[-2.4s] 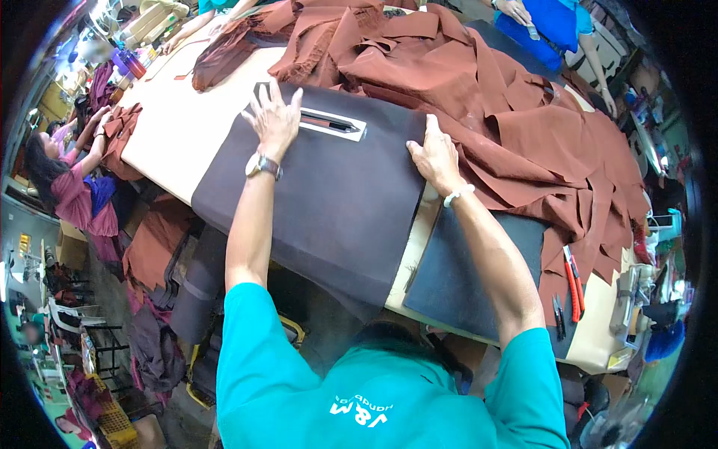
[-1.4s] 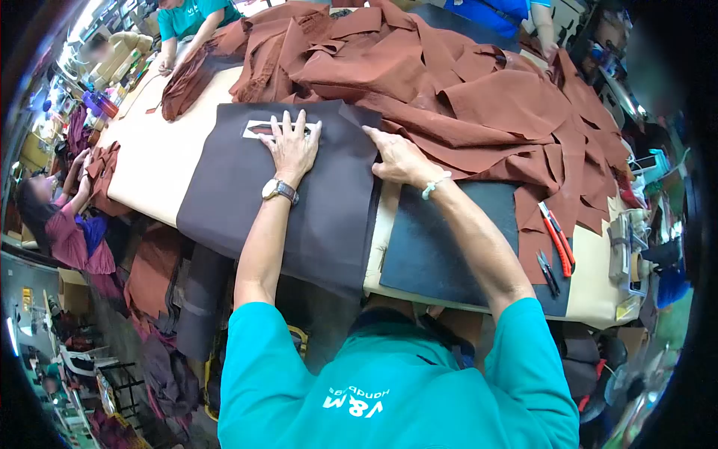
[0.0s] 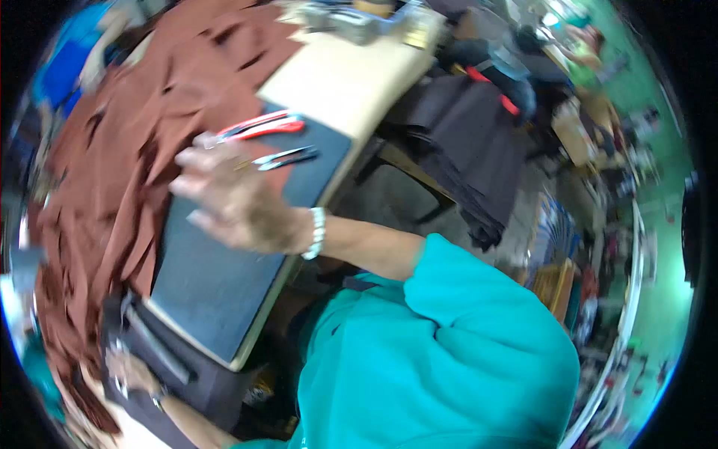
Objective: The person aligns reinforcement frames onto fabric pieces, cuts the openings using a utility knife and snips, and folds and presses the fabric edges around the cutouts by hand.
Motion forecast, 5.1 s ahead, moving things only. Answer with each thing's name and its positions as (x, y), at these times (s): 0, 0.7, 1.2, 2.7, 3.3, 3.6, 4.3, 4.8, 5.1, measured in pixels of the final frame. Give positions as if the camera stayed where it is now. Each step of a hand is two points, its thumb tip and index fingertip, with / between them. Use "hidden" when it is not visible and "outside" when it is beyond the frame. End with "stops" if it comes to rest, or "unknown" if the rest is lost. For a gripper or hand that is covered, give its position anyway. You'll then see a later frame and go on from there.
dark fabric panel with white slot frame: (466, 140) (461, 145) (483, 145) (592, 207) (522, 149) (480, 108) (228, 335) (194, 348) (188, 334)
dark fabric panel with white slot frame: (174, 376) hidden hidden (129, 383) stops
left hand: (121, 354)/(109, 351) (426, 146)/(432, 109) (493, 201)/(499, 175) (473, 197)/(481, 183) (492, 155)/(510, 179) (452, 177)/(463, 148) (236, 272)/(241, 262) (241, 275)/(238, 289) (212, 321)/(206, 314)
right hand: (198, 220)/(183, 190) (507, 219)/(493, 223) (511, 210)/(508, 213) (641, 214)/(641, 205) (490, 190)/(487, 188) (476, 182)/(427, 170) (250, 266)/(217, 241) (225, 253)/(213, 235) (210, 214)/(215, 223)

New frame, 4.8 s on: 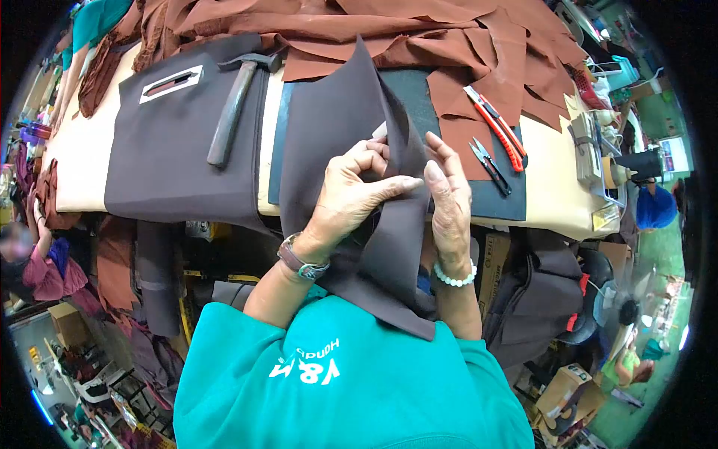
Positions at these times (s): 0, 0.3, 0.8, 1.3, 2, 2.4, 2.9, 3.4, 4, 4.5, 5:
dark fabric panel with white slot frame: (353, 180) (377, 175) (127, 318) (283, 169) (320, 157) (303, 157) (270, 155) (268, 155) (267, 152) (271, 155) (279, 155)
orange utility knife: (497, 127) (497, 127) (497, 127) (497, 127) (497, 127) (494, 119) (392, 135) (383, 131) (372, 110) (382, 120) (417, 166)
left hand: (409, 186)/(387, 187) (337, 171)/(335, 160) (203, 148)/(202, 139) (371, 119)/(365, 101) (396, 171)/(359, 102) (386, 173)/(347, 112) (389, 172)/(349, 116) (385, 171)/(348, 118) (390, 178)/(346, 118) stops
right hand: (429, 163)/(426, 139) (453, 132)/(445, 139) (275, 202)/(272, 188) (445, 131)/(439, 115) (507, 171)/(513, 173) (504, 138)/(514, 126) (402, 161)/(398, 119) (396, 153)/(388, 117) (387, 121)/(380, 107) (395, 133)/(385, 110) (435, 190)/(425, 156)

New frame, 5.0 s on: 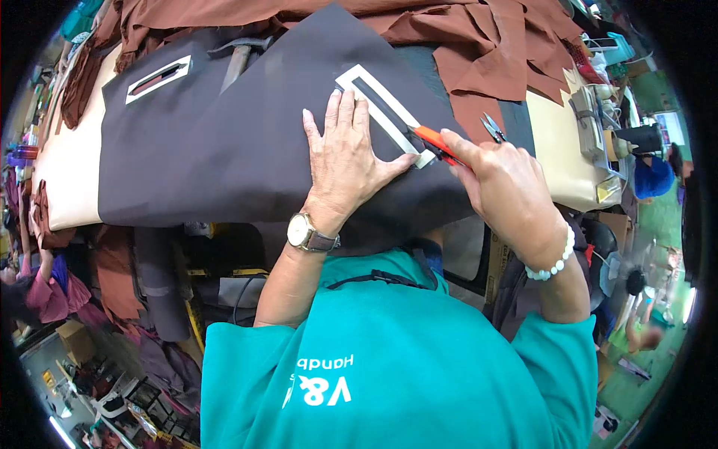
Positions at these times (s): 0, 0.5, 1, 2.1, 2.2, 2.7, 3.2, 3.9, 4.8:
dark fabric panel with white slot frame: (286, 140) (342, 136) (332, 130) (290, 135) (289, 155) (334, 126) (332, 159) (335, 153) (338, 164)
orange utility knife: (438, 144) (498, 147) (507, 86) (511, 97) stops
black thread snips: (494, 129) (494, 129) (494, 129) (339, 145) (422, 71) (402, 88) (379, 128) (388, 114) (383, 117)
left hand: (410, 158)/(358, 98) (388, 131)/(331, 70) (264, 117)/(228, 94) (315, 20)/(312, 23) (357, 8)/(335, 13) outside (315, 54)/(325, 54) (345, 57)/(349, 54) (357, 74)/(360, 74)
right hand: (460, 168)/(447, 134) (508, 166)/(503, 155) (525, 100)/(534, 92) (372, 148)/(362, 130) (420, 69)/(411, 63) (415, 102)/(410, 106) (391, 129)/(380, 129) (398, 96)/(388, 109) (388, 98)/(390, 111)

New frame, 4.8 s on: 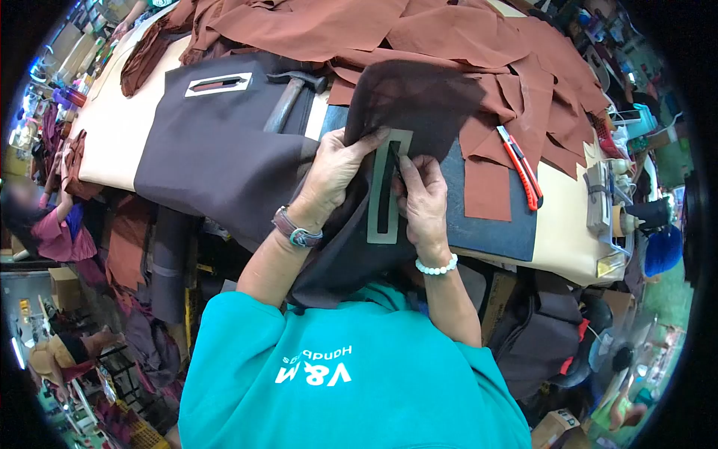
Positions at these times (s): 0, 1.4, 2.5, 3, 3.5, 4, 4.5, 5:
dark fabric panel with white slot frame: (353, 202) (372, 174) (394, 216) (394, 217) (387, 186) (369, 195) (220, 126) (305, 157)
black thread snips: (398, 171) (405, 170) (444, 173) (452, 136) hidden hidden hidden (466, 224)
left hand: (383, 132)/(386, 131) (391, 144)/(393, 144) (426, 143)/(434, 142) (424, 151)/(433, 145) (379, 96)/(387, 89) (380, 130)/(368, 38) (160, 62)/(161, 47) (401, 127)/(411, 133)
right hand: (405, 156)/(406, 166) (416, 172)/(414, 179) (447, 168)/(443, 152) (444, 131)/(444, 134) (457, 157)/(446, 152) (433, 213)/(429, 196) (486, 156)/(469, 146) (472, 198)/(453, 175)

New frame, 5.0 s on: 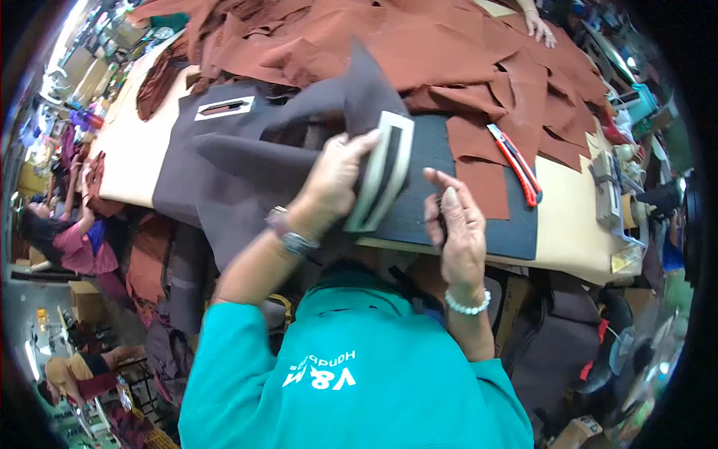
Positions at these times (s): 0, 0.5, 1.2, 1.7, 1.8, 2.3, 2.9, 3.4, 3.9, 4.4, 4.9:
dark fabric panel with white slot frame: (292, 168) (315, 189) (323, 191) (328, 186) (326, 182) (321, 186) (332, 186) (319, 188) (314, 190) (311, 184) (319, 187)
black thread snips: (443, 219) (418, 201) (423, 202) (419, 209) (422, 206) (422, 202) (483, 198) (482, 204) (480, 212) stops
left hand: (376, 134)/(387, 138) (398, 147)/(402, 146) (407, 160)/(413, 165) (406, 159)/(410, 158) (405, 157)/(411, 172) (405, 167)/(413, 184) (405, 153)/(409, 145) (403, 161)/(410, 153) (387, 150)/(392, 141) (313, 153)/(307, 139) (403, 207)/(405, 193)
right hand: (446, 192)/(428, 172) (430, 184)/(420, 189) (432, 181)/(430, 188) (436, 197)/(423, 206) (439, 197)/(424, 205) (440, 189)/(431, 198) (478, 196)/(487, 191) (421, 167)/(423, 159) (428, 132)/(432, 129) (441, 210)/(446, 170) (429, 213)/(423, 181)

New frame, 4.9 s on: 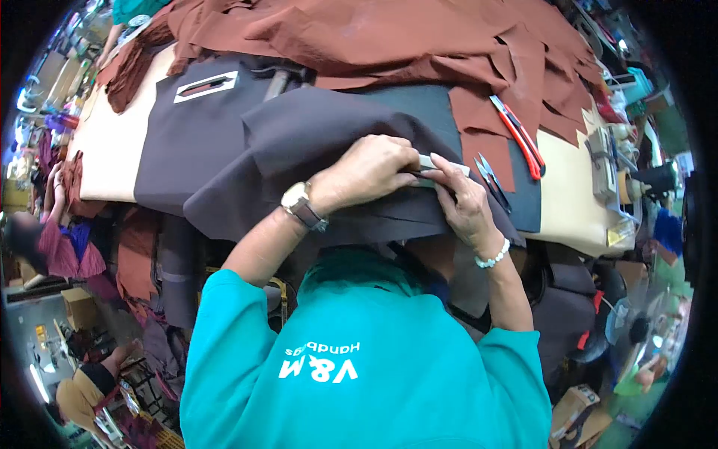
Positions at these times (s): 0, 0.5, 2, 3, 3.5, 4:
dark fabric panel with white slot frame: (320, 163) (338, 167) (334, 172) (370, 53) (410, 85) (412, 95)
left hand: (412, 181)/(413, 166) (387, 181)/(391, 173) (351, 183)/(341, 174) (367, 105)/(395, 86) (400, 144)/(398, 129) (417, 152)/(417, 143)
right hand: (438, 186)/(434, 154) (455, 192)/(454, 173) (374, 156)/(379, 123) (535, 87)/(551, 82) (432, 146)/(429, 130) (441, 155)/(438, 135)

